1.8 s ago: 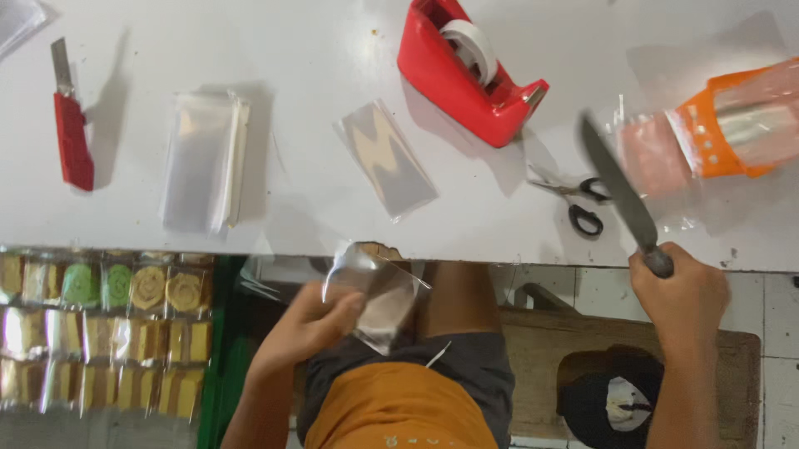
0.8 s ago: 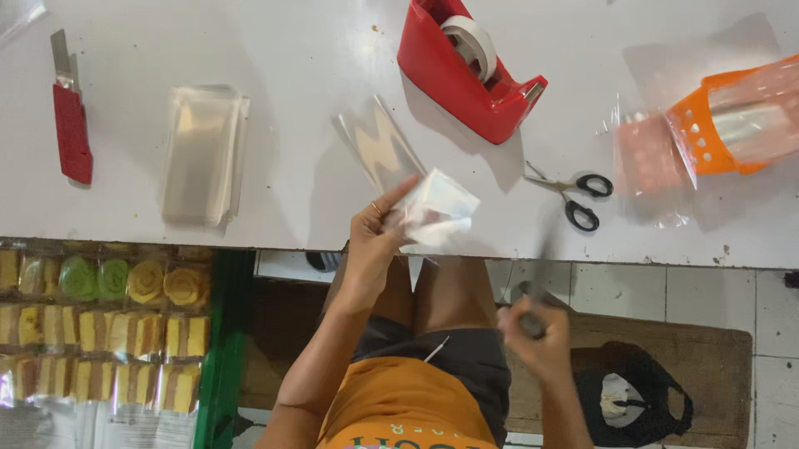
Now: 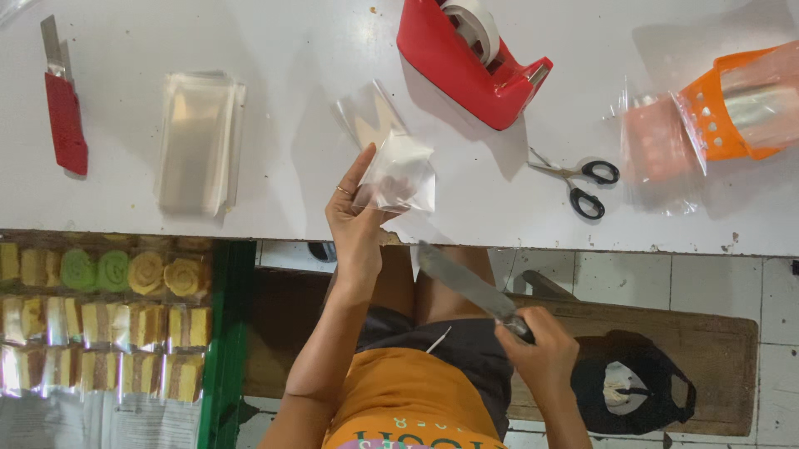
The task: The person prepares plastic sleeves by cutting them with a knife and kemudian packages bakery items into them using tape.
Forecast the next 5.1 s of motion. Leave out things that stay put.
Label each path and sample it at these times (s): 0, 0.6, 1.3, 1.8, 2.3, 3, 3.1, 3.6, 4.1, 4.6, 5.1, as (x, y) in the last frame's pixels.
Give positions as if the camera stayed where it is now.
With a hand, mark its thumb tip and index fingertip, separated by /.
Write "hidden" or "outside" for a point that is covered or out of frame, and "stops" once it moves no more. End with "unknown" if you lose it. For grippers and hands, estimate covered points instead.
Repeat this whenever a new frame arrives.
large kitchen knife with black handle: (476, 291) (488, 267) (417, 212) (436, 219) (482, 243) (571, 253) (503, 249) (516, 80) (572, 60) (529, 230) (463, 259)
clear plastic sleeve: (399, 177) (422, 206) (391, 212) (406, 211) (414, 230) (432, 261) (462, 278) (638, 92) (688, 77) hidden hidden
clear plastic sleeve: (372, 125) (372, 125) (372, 125) (372, 125) (372, 125) (372, 125) (372, 125) (372, 125) (214, 87) (316, 150) (320, 150)
left hand: (392, 195)/(373, 150) (423, 215)/(409, 168) (418, 222)/(428, 224) (439, 221)/(425, 260) (426, 230)/(428, 265) (437, 290)/(419, 314) (464, 295)/(440, 312) (303, 150)/(294, 146) (236, 115)/(229, 118) (327, 161)/(333, 160) (347, 165)/(347, 174)
right hand: (505, 319)/(515, 325) (517, 302)/(531, 310) (450, 255)/(469, 254) (472, 258)/(490, 256) (521, 274)/(547, 285) (539, 259)/(532, 259) (471, 280)/(464, 253) (561, 132)/(569, 117) (596, 131)/(640, 81) (510, 270)/(507, 264) (483, 307)/(491, 284)

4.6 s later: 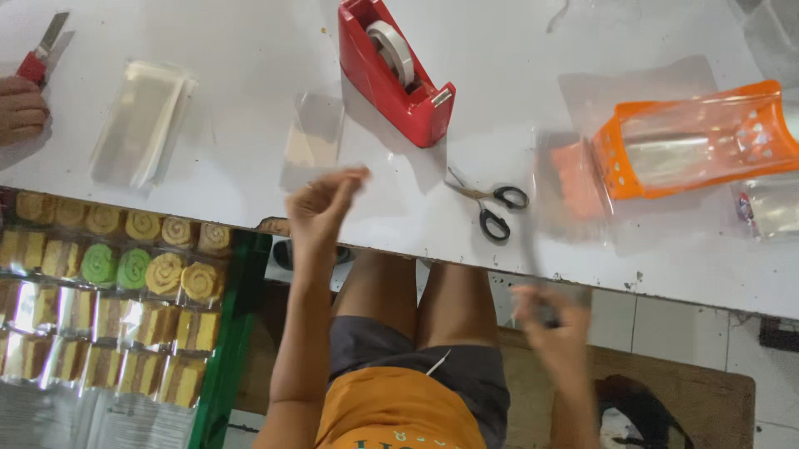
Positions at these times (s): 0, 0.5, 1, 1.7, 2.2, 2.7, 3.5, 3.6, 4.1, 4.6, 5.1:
large kitchen knife with black handle: (534, 262) (468, 286) (466, 257) (467, 287) (466, 297) (608, 225) (545, 197) (611, 181) (612, 206) (519, 236) (537, 204)
clear plastic sleeve: (368, 168) (361, 170) (417, 222) (442, 276) (465, 304) (386, 271) (475, 299) (468, 283) (465, 251) (448, 277) (451, 245)
left hand: (355, 182)/(361, 181) (372, 187)/(370, 195) (437, 248)/(443, 241) (470, 305)/(457, 329) (478, 309)/(462, 346) (422, 314)/(406, 337) (460, 284)/(475, 303) (448, 280)/(459, 301) (415, 237)/(444, 253) (398, 251)/(424, 237) (458, 258)/(475, 245)
right hand: (515, 299)/(512, 292) (486, 334)/(494, 313) (481, 314)/(486, 292) (503, 281)/(530, 299) (528, 295)/(550, 306) (570, 299)/(577, 292) (499, 289)/(492, 291) (526, 279)/(522, 282) (520, 275)/(512, 275) (497, 295)/(491, 301) (502, 268)/(501, 253)

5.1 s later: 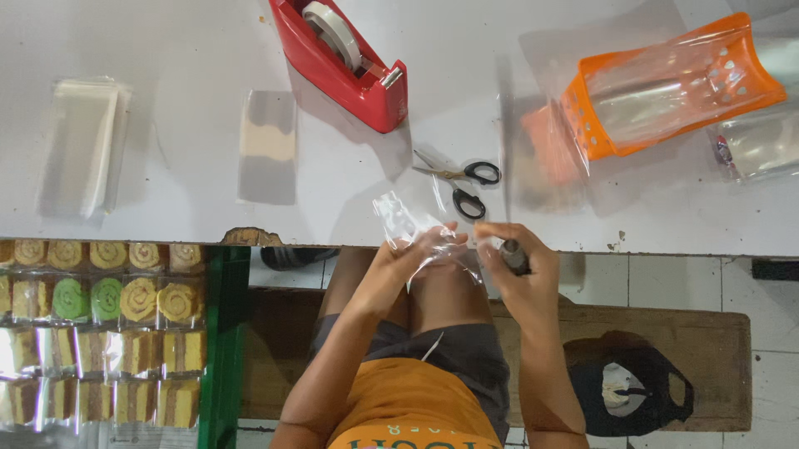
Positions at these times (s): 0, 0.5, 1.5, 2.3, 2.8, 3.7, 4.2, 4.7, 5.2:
large kitchen knife with black handle: (508, 175) (476, 315) (552, 190) (514, 74) (577, 106) (455, 263) (450, 246) (461, 239) (462, 235)
clear plastic sleeve: (422, 231) (383, 221) (323, 253) (593, 93) (656, 80) hidden hidden hidden hidden
clear plastic sleeve: (268, 146) (268, 146) (268, 146) (263, 129) (205, 108) (309, 141) (344, 153) (383, 223) (391, 228)
left hand: (434, 241)/(452, 224) (392, 198)/(393, 186) (336, 272)/(337, 304) (258, 152)/(253, 155) (185, 141)/(201, 128) (340, 173)/(322, 152) (376, 201)/(358, 173) (392, 226)/(393, 213) (406, 244)/(406, 240)
right hand: (480, 245)/(478, 230) (498, 347)/(511, 341) (574, 249)/(589, 253) (531, 118)/(557, 99) (591, 172)/(616, 130) (479, 303)/(484, 288) (475, 291)/(480, 270) (496, 272)/(505, 259) (508, 258)/(516, 241)

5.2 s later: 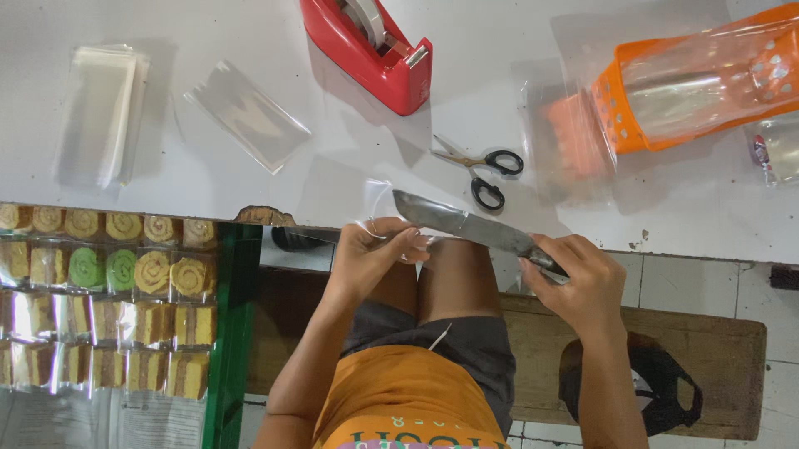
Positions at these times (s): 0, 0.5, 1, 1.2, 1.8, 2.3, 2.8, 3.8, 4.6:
large kitchen knife with black handle: (477, 229) (465, 232) (448, 255) (454, 264) (477, 167) (446, 201) (472, 296) (467, 223) (451, 237)
clear plastic sleeve: (406, 218) (416, 243) (429, 255) (434, 256) (442, 288) (444, 258) (359, 179) (425, 240) (421, 250)
left hand: (419, 235)/(419, 231) (442, 254)/(442, 248) (462, 276)/(466, 277) (469, 286)/(470, 286) (441, 290)/(444, 272) (458, 255)/(471, 244) (379, 189)/(408, 172) (465, 262)/(463, 237) (466, 253)/(463, 248)
right hand: (523, 255)/(533, 238) (512, 258)/(529, 254) (502, 257)/(522, 268) (504, 279)/(527, 277) (455, 270)/(451, 256) (444, 271)/(450, 262) (485, 323)/(514, 330) (514, 252)/(532, 253) (514, 261)/(536, 265)

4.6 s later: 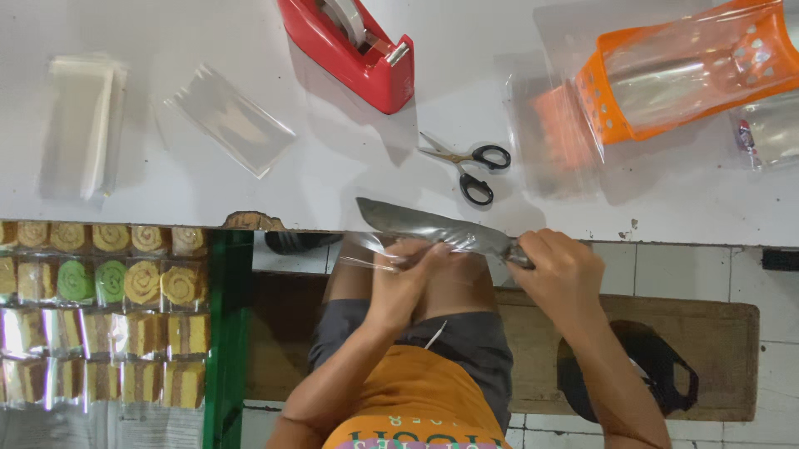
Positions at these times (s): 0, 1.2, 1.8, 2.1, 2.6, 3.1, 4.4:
large kitchen knife with black handle: (443, 232) (444, 220) (543, 175) (466, 217) (524, 52) (561, 37) (502, 180)
clear plastic sleeve: (412, 247) (434, 258) (362, 257) (428, 251) (603, 74) (639, 70) hidden
clear plastic sleeve: (230, 121) (230, 121) (230, 121) (230, 121) (230, 121) (243, 124) (362, 161)
left hand: (457, 248)/(454, 242) (452, 255)/(452, 238) (369, 235)/(372, 210) (429, 224)/(416, 186) (245, 163)/(246, 150) (239, 126)/(209, 101) (414, 208)/(413, 209)
right hand: (507, 254)/(529, 257) (504, 245)/(514, 250) (575, 226)/(590, 223) (445, 251)/(439, 234) (541, 103)/(572, 79) (581, 108)/(623, 49) (482, 240)/(480, 245)

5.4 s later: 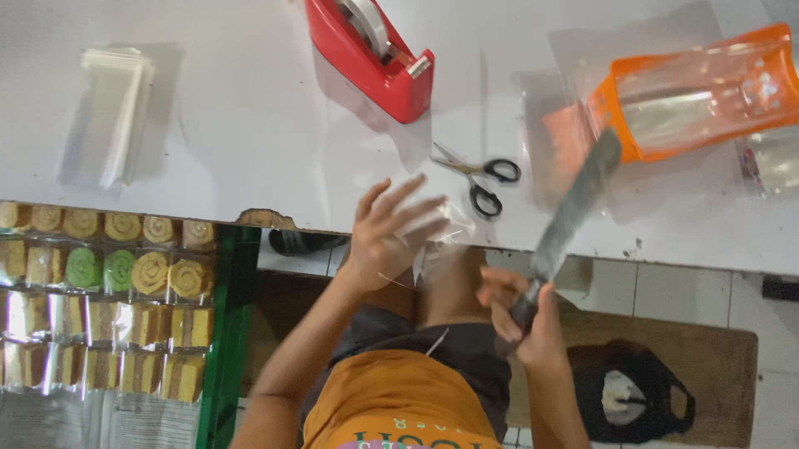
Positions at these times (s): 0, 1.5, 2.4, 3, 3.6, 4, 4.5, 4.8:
large kitchen knife with black handle: (559, 237) (473, 255) (474, 264) (453, 232) (451, 228) (443, 228) (634, 166) (482, 193)
clear plastic sleeve: (431, 231) (415, 198) (427, 208) (400, 216) (403, 227) (430, 249) (302, 256) (429, 244)
left hand: (446, 220)/(443, 213) (417, 212)/(435, 206) (427, 222)/(431, 220) (431, 226)/(436, 228) (434, 225)/(435, 223) (453, 253)/(438, 276) (343, 255)/(336, 311) (453, 294)/(431, 310)
right hand: (553, 284)/(486, 276) (488, 297)/(495, 302) (492, 303)/(502, 298) (473, 277)/(489, 263) (471, 268)/(484, 259) (482, 262)/(499, 265) (647, 226)/(658, 252) (468, 277)/(456, 264)

